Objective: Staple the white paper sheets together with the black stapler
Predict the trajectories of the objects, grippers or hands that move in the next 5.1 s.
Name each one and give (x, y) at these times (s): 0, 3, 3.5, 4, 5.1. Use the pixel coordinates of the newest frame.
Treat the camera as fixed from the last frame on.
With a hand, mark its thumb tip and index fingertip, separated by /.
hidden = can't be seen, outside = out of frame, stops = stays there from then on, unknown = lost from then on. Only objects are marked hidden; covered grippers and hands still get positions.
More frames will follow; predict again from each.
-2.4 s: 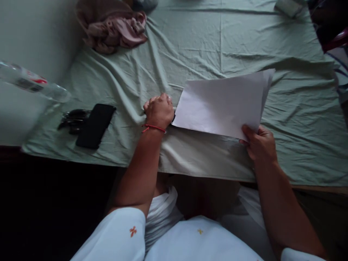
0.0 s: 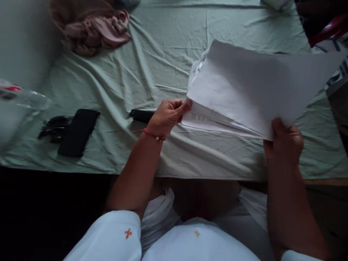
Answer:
stack of white paper sheets: (250, 92) (238, 110) (240, 105) (239, 98) (217, 108)
left hand: (200, 100)/(185, 114) (194, 123)/(192, 112) (197, 120)/(196, 112) (193, 107)/(197, 113) (163, 84)/(167, 93)

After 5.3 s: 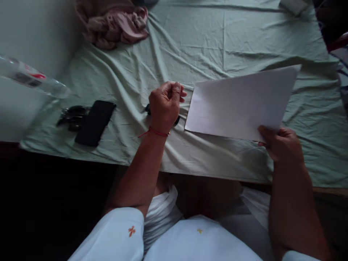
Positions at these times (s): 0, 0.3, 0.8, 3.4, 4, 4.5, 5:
stack of white paper sheets: (238, 106) (242, 104) (260, 89) (255, 108) (260, 107) (253, 102) (245, 109)
left hand: (183, 81)/(187, 89) (183, 79)/(186, 90) (210, 101)/(206, 111) (209, 119)/(206, 111) (210, 129)/(208, 119) (208, 114)/(206, 112) (211, 113)/(209, 117)
right hand: (256, 128)/(259, 128) (263, 126)/(266, 125) (272, 126)/(279, 125) (262, 139)/(276, 132) unknown

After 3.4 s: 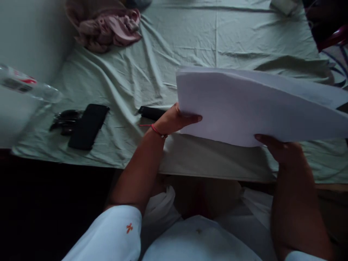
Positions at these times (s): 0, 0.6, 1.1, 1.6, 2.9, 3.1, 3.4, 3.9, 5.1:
stack of white paper sheets: (247, 107) (251, 106) (246, 101) (238, 108) (245, 104) (242, 105) (238, 107) (224, 106) (215, 111)
left hand: (202, 120)/(200, 111) (202, 130)/(201, 120) (201, 114)/(200, 112) (203, 114)/(203, 117) (207, 131)/(209, 106) (206, 128)/(208, 110) (204, 119)/(203, 109) (166, 85)/(164, 88) (163, 95)/(159, 94)

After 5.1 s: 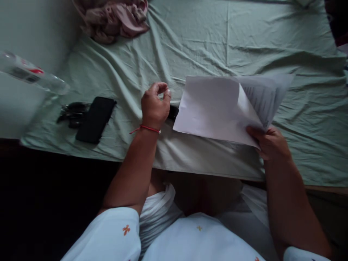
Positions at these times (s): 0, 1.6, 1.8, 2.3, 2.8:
stack of white paper sheets: (224, 108) (227, 106) (228, 105) (229, 105) (267, 96)
left hand: (172, 90)/(168, 88) (166, 102)/(173, 95) (171, 105)/(174, 91) (171, 101)/(174, 87) (225, 103)/(217, 104)
right hand: (245, 129)/(248, 129) (242, 126)/(250, 126) (243, 126)/(249, 126) (248, 130)/(253, 131) (278, 131)/(284, 127)

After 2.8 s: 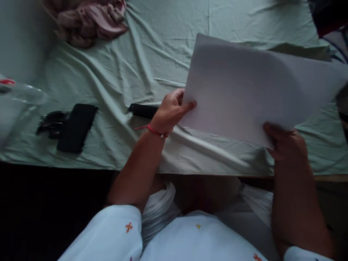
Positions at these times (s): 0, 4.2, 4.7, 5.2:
stack of white paper sheets: (247, 91) (241, 96) (244, 105) (239, 109)
left hand: (206, 102)/(200, 102) (192, 111)/(183, 103) (195, 119)/(192, 103) (192, 118)/(187, 107)

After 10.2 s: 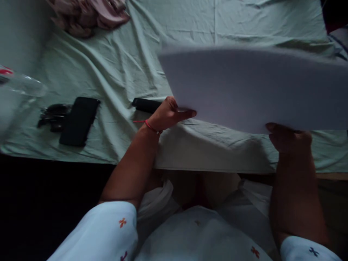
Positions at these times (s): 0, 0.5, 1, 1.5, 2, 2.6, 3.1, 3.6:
stack of white paper sheets: (245, 88) (241, 92) (238, 96) (229, 96) (249, 88) (242, 103) (241, 104) (236, 108)

